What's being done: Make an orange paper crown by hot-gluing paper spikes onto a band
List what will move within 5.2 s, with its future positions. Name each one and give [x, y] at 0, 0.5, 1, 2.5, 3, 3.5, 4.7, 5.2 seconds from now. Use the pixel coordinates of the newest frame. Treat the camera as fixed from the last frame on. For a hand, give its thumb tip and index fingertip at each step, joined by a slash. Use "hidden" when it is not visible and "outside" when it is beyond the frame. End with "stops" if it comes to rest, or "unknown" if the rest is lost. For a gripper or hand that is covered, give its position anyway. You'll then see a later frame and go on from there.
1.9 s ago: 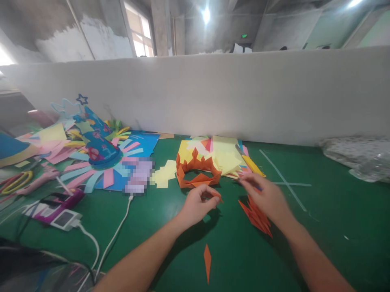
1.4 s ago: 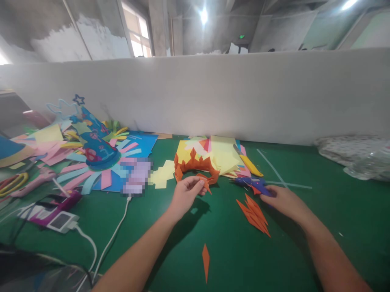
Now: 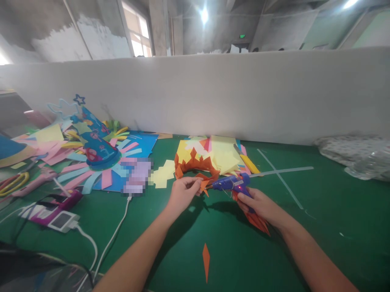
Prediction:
blue hot glue gun: [236, 186] [236, 186] [236, 186] [260, 178] [257, 180] [256, 184] stops
orange paper spike: [204, 187] [203, 188] [203, 188] [187, 170] [187, 170] [196, 178] [199, 175] [200, 166]
left hand: [202, 181]/[203, 181] [202, 181]/[203, 182] [201, 180]/[203, 181] [185, 169]/[186, 168] [184, 170]/[185, 170] [189, 175]/[191, 177] [192, 189]/[190, 199] [188, 174]/[186, 176]
right hand: [236, 193]/[241, 203] [236, 194]/[241, 203] [236, 194]/[241, 204] [257, 182]/[260, 191] [255, 186]/[264, 192] [208, 179]/[205, 174] [199, 171]/[201, 175] [200, 160]/[203, 164]

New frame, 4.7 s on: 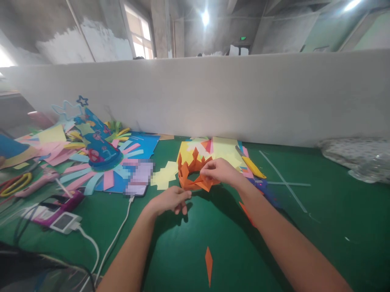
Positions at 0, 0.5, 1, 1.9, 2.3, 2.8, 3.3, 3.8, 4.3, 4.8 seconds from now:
orange paper spike: [202, 177] [202, 168] [199, 163] [197, 169] [196, 169] stops
left hand: [194, 191]/[192, 201] [191, 176]/[188, 177] [193, 177]/[193, 177] stops
right hand: [202, 173]/[203, 177] [202, 162]/[205, 166] [200, 157]/[199, 160] [199, 164]/[198, 167] [199, 165]/[197, 167] [198, 165]/[197, 168] [197, 166]/[196, 168] [197, 166]/[196, 169] stops

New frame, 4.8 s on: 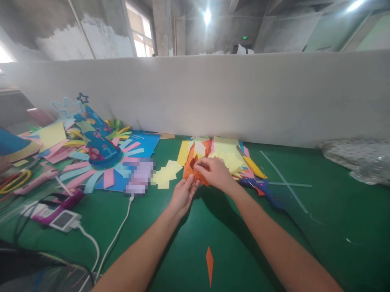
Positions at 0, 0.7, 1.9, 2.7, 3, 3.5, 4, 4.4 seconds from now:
blue hot glue gun: [260, 187] [260, 187] [260, 187] [260, 187] [263, 188] [265, 184] [269, 177] [260, 185]
orange paper spike: hidden hidden hidden hidden [225, 214] [218, 196] [208, 191] [191, 179]
orange paper spike: [210, 264] [210, 264] [210, 264] [216, 236] stops
pile of orange paper spikes: [260, 208] [260, 208] [260, 208] [234, 214] [238, 218] [235, 214] stops
left hand: [193, 175]/[193, 178] [191, 175]/[191, 177] [231, 224]/[243, 224] [223, 236]/[218, 221] [230, 223]/[237, 214] [217, 205]/[220, 200] [209, 191]/[211, 187] [187, 172]/[192, 169]
right hand: [197, 166]/[195, 170] [196, 166]/[193, 169] [263, 192]/[269, 190] [241, 196]/[243, 195] [263, 194]/[272, 195] [269, 196]/[265, 193] [258, 189]/[266, 199] [252, 193]/[246, 193]

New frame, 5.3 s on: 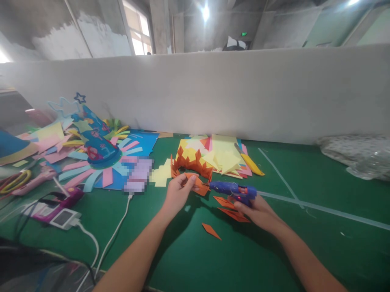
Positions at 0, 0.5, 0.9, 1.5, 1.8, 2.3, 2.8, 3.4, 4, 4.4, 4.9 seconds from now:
right hand: [232, 202]/[227, 199] [231, 203]/[229, 202] [232, 202]/[229, 201] [233, 202]/[230, 200] [233, 201]/[231, 200] [234, 201]/[232, 199] [234, 201]/[233, 202] [239, 196]/[243, 208] [234, 198]/[237, 207] [233, 199]/[244, 212] [233, 199]/[242, 211]

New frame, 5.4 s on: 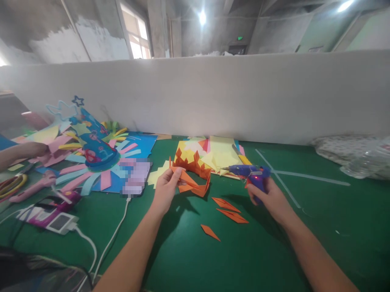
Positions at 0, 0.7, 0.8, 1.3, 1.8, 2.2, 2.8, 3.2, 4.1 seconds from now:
blue hot glue gun: [252, 174] [252, 180] stops
orange paper spike: [184, 177] [176, 173] [175, 169] [181, 170] [183, 168] [185, 168] [186, 168] [187, 169] [184, 174]
left hand: [181, 169]/[184, 171] [175, 167]/[167, 165] [172, 166]/[167, 165] [181, 174]/[183, 167] [181, 172]/[180, 170] [182, 173]/[182, 172] [175, 169]/[172, 167] [182, 181]/[182, 185] [184, 180]/[184, 187]
right hand: [247, 183]/[248, 179] [253, 185]/[259, 185] [253, 183]/[258, 185] [187, 174]/[184, 174] [186, 168]/[182, 169] [189, 171]/[182, 173] [188, 165]/[188, 168] [191, 165]/[193, 168] [187, 171]/[190, 173]

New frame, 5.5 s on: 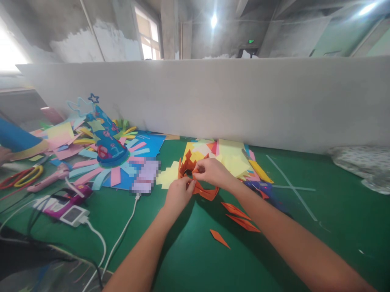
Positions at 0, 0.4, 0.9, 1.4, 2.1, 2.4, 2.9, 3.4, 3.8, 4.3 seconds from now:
orange paper crown: [199, 178] [199, 178] [199, 178] [199, 178] [200, 178] [200, 178] [198, 179] [199, 179] [201, 180] [204, 170]
left hand: [195, 181]/[193, 190] [195, 181]/[194, 188] [194, 181]/[193, 187] [194, 182]/[193, 188] [193, 181]/[194, 189] [193, 179]/[194, 187] [185, 173]/[189, 178] [186, 182]/[181, 191] [182, 181]/[184, 188] [180, 175]/[186, 167]
right hand: [197, 174]/[199, 176] [197, 175]/[199, 176] [197, 175]/[199, 177] [197, 175]/[198, 177] [199, 175]/[204, 174] [198, 173]/[203, 174] [188, 170]/[191, 165] [236, 189]/[225, 177] [226, 187]/[218, 186] [221, 182]/[216, 183]

